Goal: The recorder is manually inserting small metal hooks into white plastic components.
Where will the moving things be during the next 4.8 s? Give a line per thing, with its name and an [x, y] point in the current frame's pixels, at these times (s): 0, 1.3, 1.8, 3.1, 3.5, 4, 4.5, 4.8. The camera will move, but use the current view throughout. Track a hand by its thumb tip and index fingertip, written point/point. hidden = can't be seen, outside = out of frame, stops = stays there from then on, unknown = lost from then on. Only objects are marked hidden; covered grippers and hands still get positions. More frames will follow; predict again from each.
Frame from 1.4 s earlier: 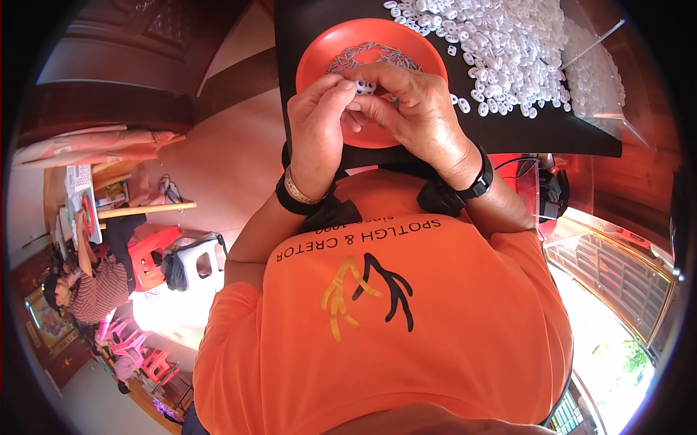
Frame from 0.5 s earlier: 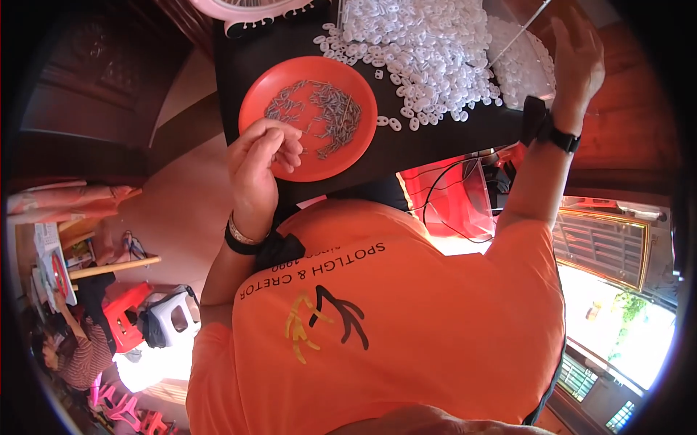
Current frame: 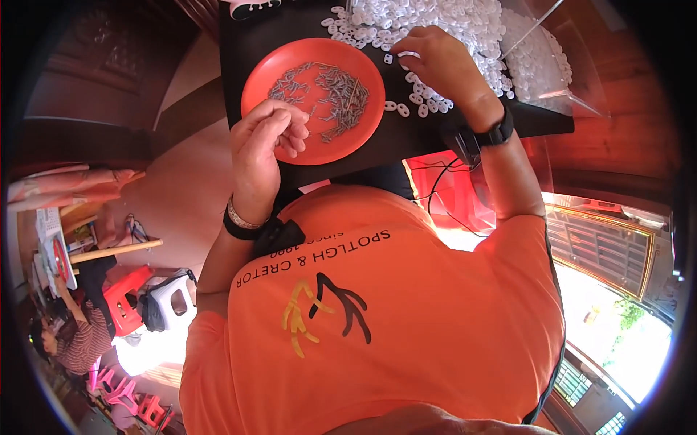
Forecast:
white plastic insert with holes: [408, 55] [304, 101] [288, 101] [277, 107] [294, 101] stops
left hand: [279, 113]/[303, 119] [294, 100]/[303, 110] [285, 101]/[291, 115] [276, 108]/[281, 118] [290, 104]/[298, 112] [292, 103]/[299, 114] [293, 105]/[298, 117] [297, 107]/[304, 113]
right hand: [406, 58]/[400, 51] [317, 114]/[301, 90] [300, 111]/[286, 94] [321, 96]/[317, 89] [315, 90]/[309, 90] [306, 92]/[306, 96] [308, 93]/[307, 99] [303, 100]/[306, 103]

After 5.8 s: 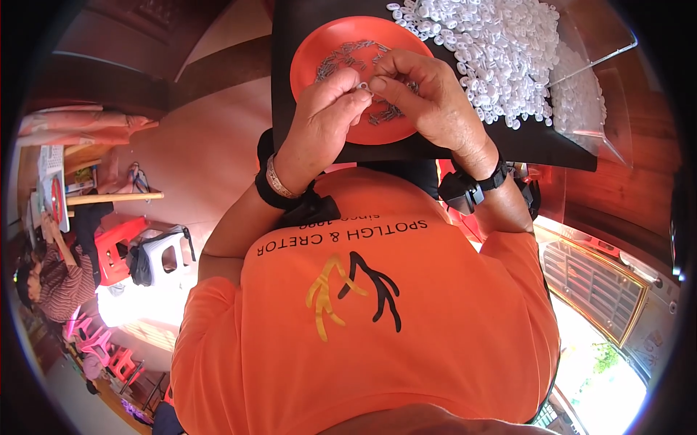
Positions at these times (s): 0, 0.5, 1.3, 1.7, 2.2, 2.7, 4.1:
white plastic insert with holes: [363, 87] [362, 82] [355, 87] [357, 88] [354, 85] [345, 83] [359, 88]
white oval plastic shell: hidden hidden [458, 94] [441, 82] [362, 73] [368, 70] [359, 76]
small metal hook: [369, 89] [371, 78] [363, 82] [366, 84] [360, 81] [354, 78] hidden
left hand: [365, 92]/[360, 107] [362, 85]/[364, 99] [352, 88]/[355, 105] [355, 89]/[357, 107] [350, 85]/[363, 99] [343, 84]/[348, 100] [352, 83]/[359, 98]
right hand: [377, 86]/[378, 89] [402, 81]/[401, 73] [460, 97]/[465, 92] [444, 89]/[443, 80] [371, 82]/[358, 65] [378, 74]/[367, 56] [358, 103]/[359, 75]

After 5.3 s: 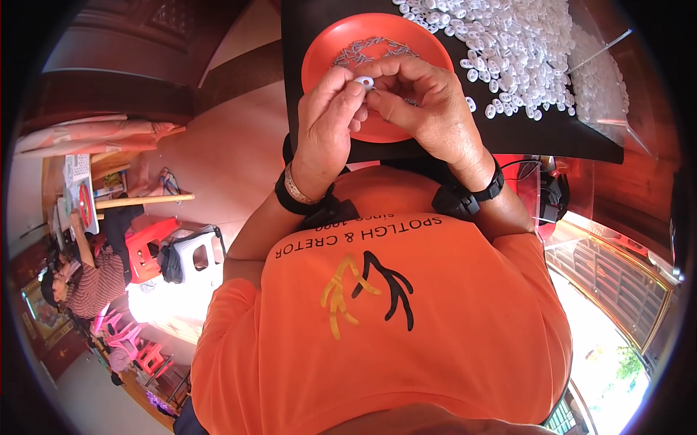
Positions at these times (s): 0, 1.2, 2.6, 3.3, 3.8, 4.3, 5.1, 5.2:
white plastic insert with holes: hidden [365, 105] [371, 112] [373, 118] [378, 118] hidden hidden hidden
white oval plastic shell: [364, 83] [367, 93] [372, 104] [375, 108] [379, 111] stops
left hand: [357, 82]/[367, 89] [350, 84]/[360, 107] [354, 98]/[362, 119] [361, 109]/[367, 113] [361, 107]/[361, 124] [361, 109]/[363, 131] [355, 107]/[355, 133] [358, 108]/[356, 134]
right hand: [372, 95]/[363, 79] [376, 102]/[363, 85] [363, 128]/[370, 99] [364, 131]/[378, 106] [367, 140]/[375, 106] [370, 131]/[381, 111] stops

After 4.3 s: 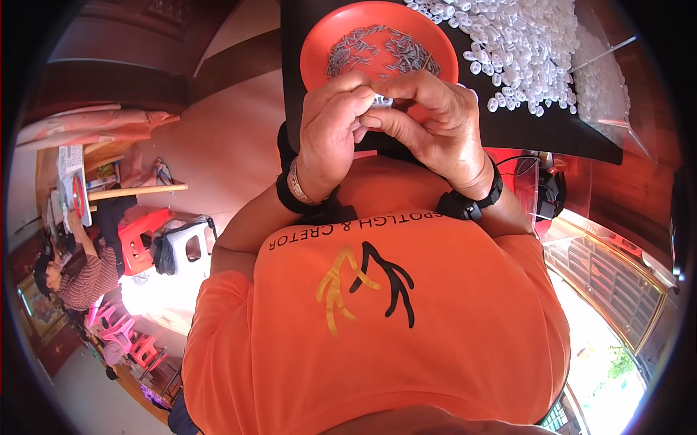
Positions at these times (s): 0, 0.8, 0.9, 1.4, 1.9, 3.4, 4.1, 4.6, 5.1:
left hand: [363, 95]/[365, 118] [357, 93]/[356, 120] [361, 94]/[357, 121] [360, 88]/[361, 114] [369, 95]/[360, 108] [361, 82]/[361, 105] [363, 85]/[364, 111] [362, 82]/[360, 111] [356, 85]/[358, 109]
right hand: [372, 118]/[384, 98] [373, 121]/[383, 100] [373, 120]/[386, 98] [374, 121]/[375, 88] [379, 102]/[380, 74] [371, 111]/[376, 87] [370, 114]/[384, 99] [372, 113]/[376, 93] [380, 112]/[379, 105]

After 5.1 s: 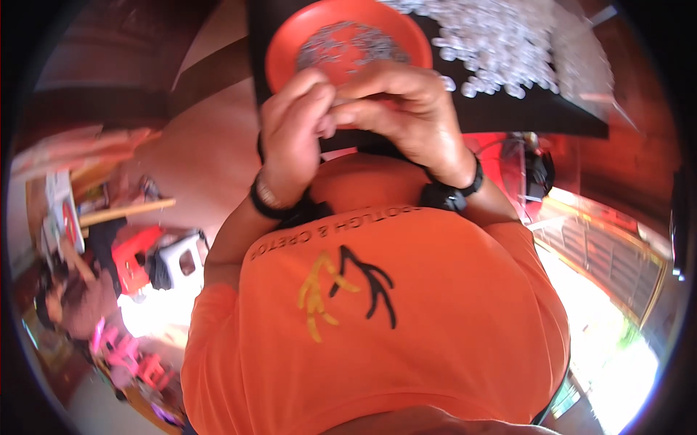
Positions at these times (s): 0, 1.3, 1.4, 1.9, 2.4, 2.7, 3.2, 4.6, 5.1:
left hand: [320, 89]/[325, 112] [369, 27]/[363, 54] [363, 15]/[354, 44] [309, 31]/[310, 62] [246, 29]/[255, 56] [269, 23]/[270, 50] [261, 38]/[257, 68] [283, 111]/[289, 128] [302, 103]/[308, 119]
right hand: [345, 114]/[343, 106] [544, 192]/[543, 190] [522, 201]/[522, 201] [554, 178]/[552, 174] [542, 186]/[543, 183] [510, 183]/[509, 182] [504, 177]/[503, 177] [417, 65]/[404, 52] [369, 32]/[368, 23]

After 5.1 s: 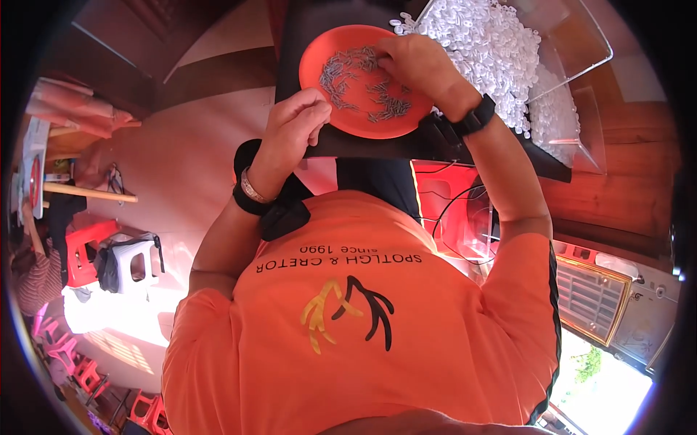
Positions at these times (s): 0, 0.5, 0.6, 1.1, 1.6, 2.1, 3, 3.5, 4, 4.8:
white plastic insert with holes: hidden hidden hidden hidden hidden hidden hidden hidden [452, 58] [362, 98]
right hand: [386, 63]/[387, 56] [398, 87]/[392, 78] [400, 81]/[394, 72] [440, 116]/[442, 106] [452, 90]/[452, 84] [454, 51]/[453, 48] [462, 90]/[458, 87] [457, 79]/[454, 76] [455, 64]/[454, 59] [375, 112]/[372, 96]

